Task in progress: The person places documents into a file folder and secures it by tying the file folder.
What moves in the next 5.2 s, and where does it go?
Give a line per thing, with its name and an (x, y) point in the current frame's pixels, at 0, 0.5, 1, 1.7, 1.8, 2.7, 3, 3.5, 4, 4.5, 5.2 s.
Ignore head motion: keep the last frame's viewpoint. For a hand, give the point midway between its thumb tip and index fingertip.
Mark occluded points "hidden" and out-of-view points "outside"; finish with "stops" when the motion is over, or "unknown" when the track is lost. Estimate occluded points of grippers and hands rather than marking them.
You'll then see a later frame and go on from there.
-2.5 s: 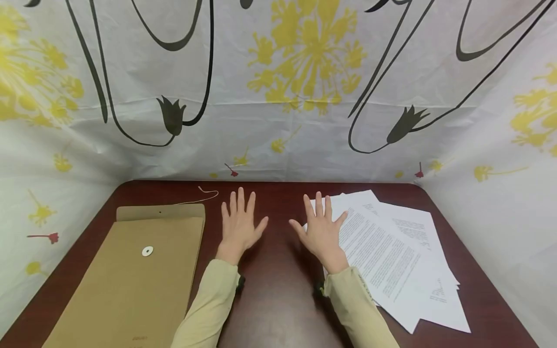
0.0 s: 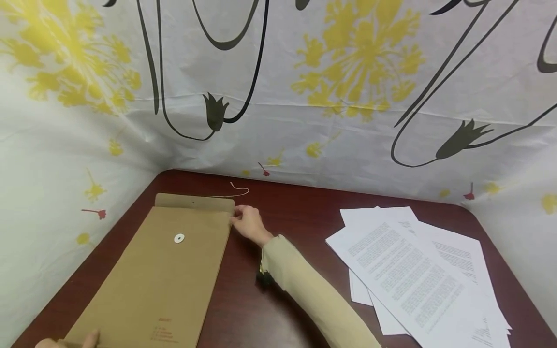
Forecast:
brown string-tie file folder: hidden (163, 272) (168, 273) (204, 267) (209, 267) (249, 265) stops

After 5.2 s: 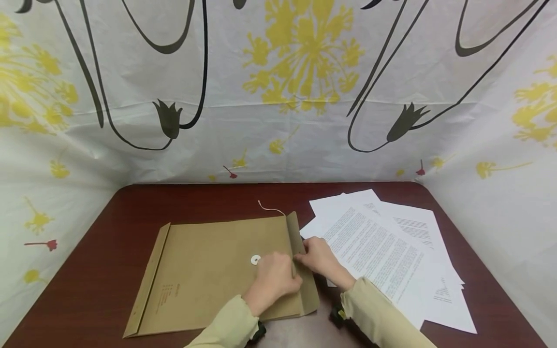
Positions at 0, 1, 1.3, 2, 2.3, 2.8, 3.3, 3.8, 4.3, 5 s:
left hand: (295, 279) (277, 267) (273, 265) (283, 270) (286, 275) (294, 249) (317, 223) (322, 220) (322, 223) (327, 227)
right hand: (306, 258) (305, 258) (305, 258) (303, 260) (313, 260) (368, 271) (421, 280) (446, 282) (450, 286) (455, 270)

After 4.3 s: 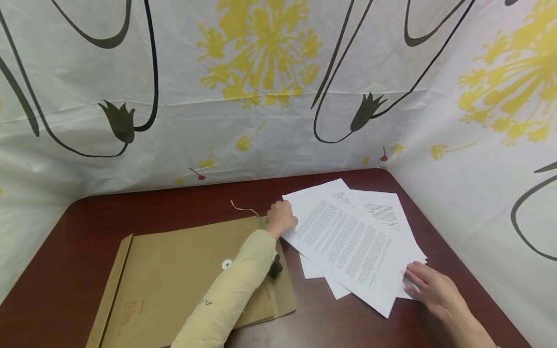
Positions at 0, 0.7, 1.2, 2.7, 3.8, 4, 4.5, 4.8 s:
printed white paper sheet: (348, 243) (360, 242) (338, 230) (281, 272) (268, 246) (269, 244) (273, 249) (273, 254)
left hand: (296, 217) (301, 221) (275, 228) (241, 252) (228, 245) (228, 248) (233, 255) (234, 251)
right hand: (417, 263) (419, 247) unknown

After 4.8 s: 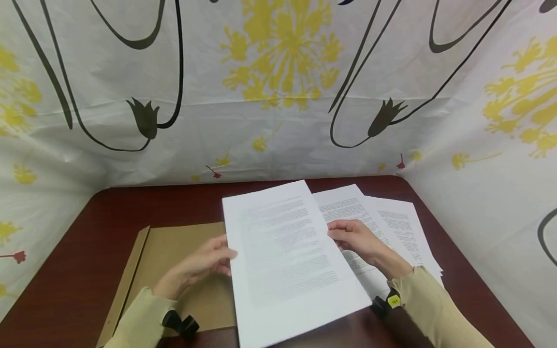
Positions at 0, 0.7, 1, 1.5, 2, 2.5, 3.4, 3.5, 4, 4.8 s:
brown string-tie file folder: (196, 285) (196, 285) (196, 285) (196, 285) (196, 285) (206, 277) (206, 272) stops
printed white paper sheet: (285, 254) (278, 247) (275, 232) (279, 221) (301, 217) (335, 225) (340, 253) (340, 252) (327, 247) (299, 257)
left hand: (246, 249) (232, 239) (229, 235) (245, 249) (272, 279) (278, 290) (270, 293) (269, 293) stops
right hand: (331, 234) (338, 233) (340, 238) (340, 233) (365, 218) (394, 219) (395, 232) (393, 231) (376, 233) (341, 246)

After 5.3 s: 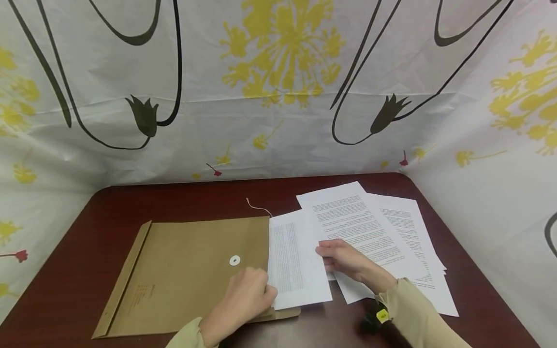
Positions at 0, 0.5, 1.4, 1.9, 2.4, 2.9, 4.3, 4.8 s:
printed white paper sheet: (292, 260) (286, 259) (274, 255) (265, 252) hidden hidden hidden hidden
left hand: (266, 290) (266, 290) (266, 288) (263, 285) (269, 286) (269, 286) (336, 266) (336, 258)
right hand: (317, 251) (303, 252) (278, 262) (268, 259) (273, 266) (274, 267) (403, 235) (403, 239)

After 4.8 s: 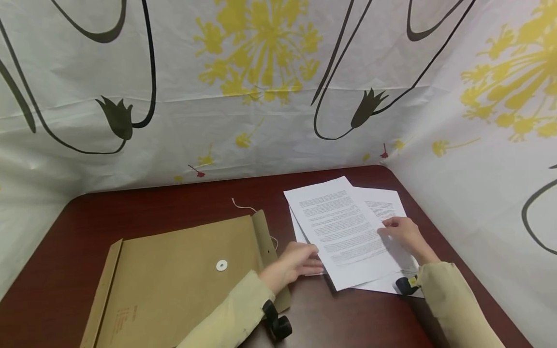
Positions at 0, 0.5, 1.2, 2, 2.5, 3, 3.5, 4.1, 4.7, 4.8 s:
printed white paper sheet: (339, 228) (342, 226) (328, 218) (290, 230) (283, 254) (280, 276) (273, 271) (265, 252) (272, 256) (272, 263)
left hand: (323, 253) (318, 251) (287, 244) (251, 259) (218, 226) (224, 243) (220, 249) (209, 244) (210, 234) (208, 224)
right hand: (387, 230) (386, 230) (374, 230) (341, 237) (333, 239) (325, 244) (327, 234) (339, 250) (337, 244) (337, 244)

